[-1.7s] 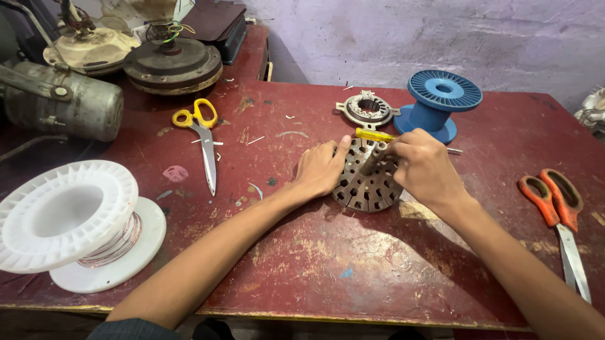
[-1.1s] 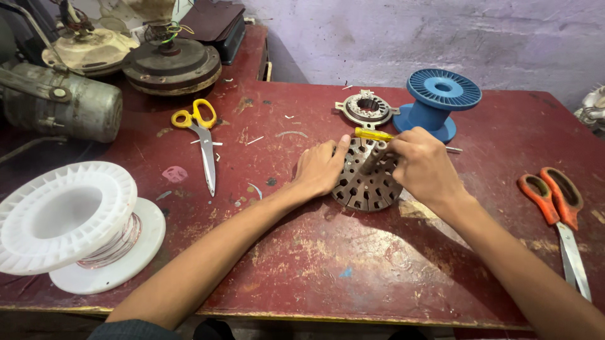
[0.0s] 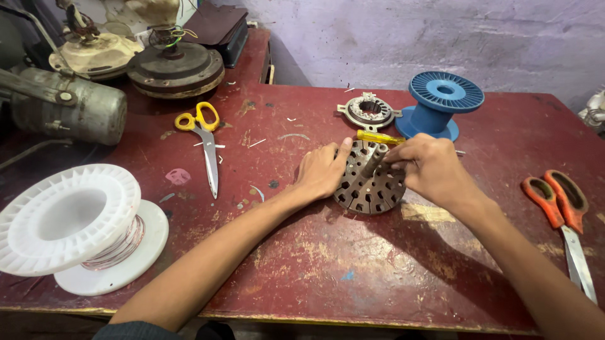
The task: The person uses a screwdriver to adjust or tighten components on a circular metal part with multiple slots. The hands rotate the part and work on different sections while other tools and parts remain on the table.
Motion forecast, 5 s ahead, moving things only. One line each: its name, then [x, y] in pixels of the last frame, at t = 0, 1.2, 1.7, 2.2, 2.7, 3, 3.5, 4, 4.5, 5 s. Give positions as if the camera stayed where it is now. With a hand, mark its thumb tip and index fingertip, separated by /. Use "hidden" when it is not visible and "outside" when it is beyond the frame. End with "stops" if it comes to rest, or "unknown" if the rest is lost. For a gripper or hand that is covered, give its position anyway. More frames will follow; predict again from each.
small brown sandpaper piece: [387, 165] [376, 190] [378, 186] [391, 178] [376, 185] [384, 184] [376, 188] [378, 188] [383, 181] [377, 184]
right hand: [410, 167]/[387, 157] [403, 189]/[377, 186] [407, 184]/[381, 181] [414, 177]/[388, 172] [407, 181]/[379, 177] [404, 184]/[378, 180] [403, 187]/[376, 182] [395, 188]/[376, 182] [394, 180]/[384, 170] [388, 186]/[376, 176]

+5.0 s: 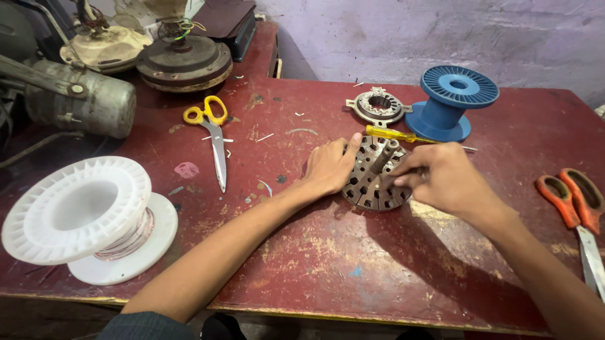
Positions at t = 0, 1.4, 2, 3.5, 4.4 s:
small brown sandpaper piece: [388, 181] [374, 186] [368, 177] [379, 185] [383, 187]
right hand: [398, 184]/[387, 173] [375, 188]/[374, 178] [373, 184]/[375, 172] [398, 184]/[383, 176] [397, 190]/[385, 181]

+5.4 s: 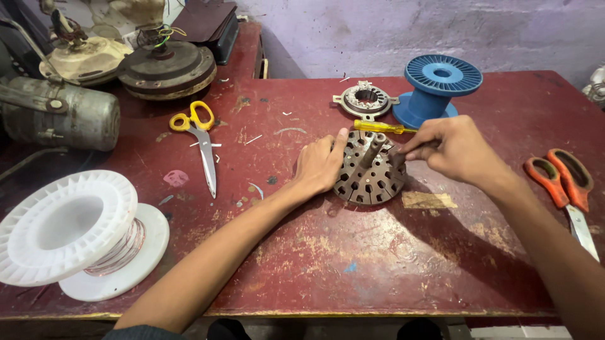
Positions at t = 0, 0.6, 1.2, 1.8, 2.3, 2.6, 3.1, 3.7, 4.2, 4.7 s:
small brown sandpaper piece: [398, 159] [391, 171] [390, 181] [396, 157] [400, 150] [406, 157] [344, 180] [348, 174] [359, 187] [378, 181]
left hand: [343, 132]/[334, 156] [343, 131]/[334, 154] [343, 131]/[334, 158] [343, 133]/[335, 157] [340, 129]/[333, 157] [333, 129]/[336, 147] [331, 126]/[330, 154] [331, 128]/[330, 158] [341, 131]/[329, 161] [341, 135]/[330, 161]
right hand: [409, 156]/[403, 149] [411, 166]/[394, 162] [407, 178]/[394, 175] [424, 151]/[400, 149] [415, 151]/[407, 146] [420, 155]/[409, 148] [349, 190]/[348, 176] [349, 183]/[346, 172] [366, 188]/[360, 178] [395, 185]/[385, 182]

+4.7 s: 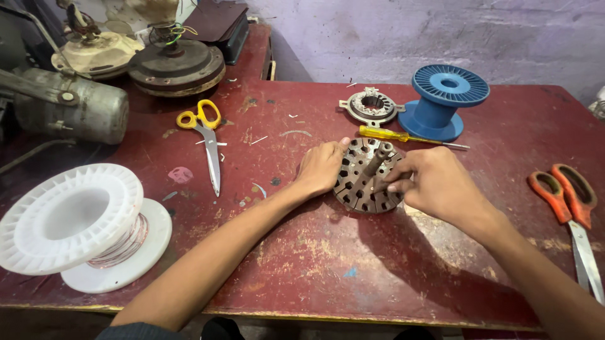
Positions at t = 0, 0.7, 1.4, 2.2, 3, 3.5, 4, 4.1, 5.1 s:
small brown sandpaper piece: [381, 187] [353, 191] [354, 187] [353, 195] [344, 200] [353, 193] [347, 202] [355, 193] [346, 204]
left hand: [346, 139]/[334, 165] [345, 138]/[336, 162] [343, 139]/[334, 167] [358, 153]/[335, 168] stops
right hand: [397, 192]/[387, 189] [364, 197]/[351, 183] [369, 192]/[354, 184] [367, 201]/[353, 193] [364, 204]/[348, 194] [365, 199]/[351, 190] [370, 203]/[350, 193] stops

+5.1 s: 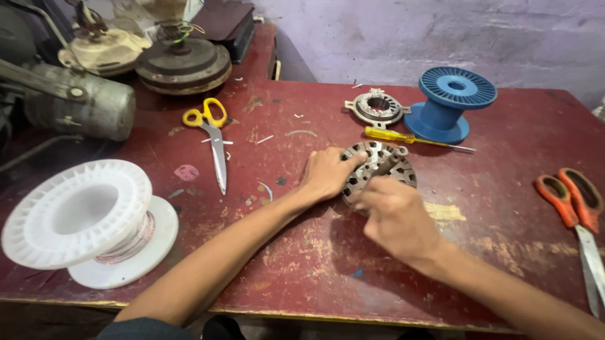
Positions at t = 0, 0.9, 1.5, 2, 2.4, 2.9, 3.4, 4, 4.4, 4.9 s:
small brown sandpaper piece: [353, 203] [368, 192] [367, 189] [354, 205] [352, 195] [347, 203] [361, 189] [349, 201] [357, 188] [361, 194]
right hand: [373, 203]/[356, 194] [382, 197]/[368, 188] [385, 196]/[367, 184] [373, 210]/[355, 199] [367, 202]/[350, 192] [369, 209]/[351, 197] [376, 200]/[359, 188] [371, 204]/[352, 192] [370, 196]/[357, 189] [378, 201]/[360, 190]

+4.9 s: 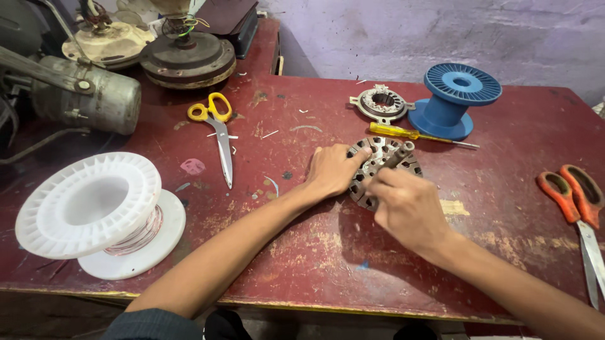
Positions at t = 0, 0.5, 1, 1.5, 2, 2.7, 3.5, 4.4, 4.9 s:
small brown sandpaper piece: [368, 190] [354, 215] [471, 136] [439, 146] [432, 148] [402, 189] [404, 187] [405, 183] [402, 197]
right hand: [385, 198]/[367, 186] [372, 212]/[356, 210] [456, 126]/[451, 125] [425, 138]/[422, 137] [417, 143]/[415, 140] [408, 194]/[402, 183] [419, 192]/[407, 180] [422, 187]/[408, 178] [423, 195]/[401, 193]

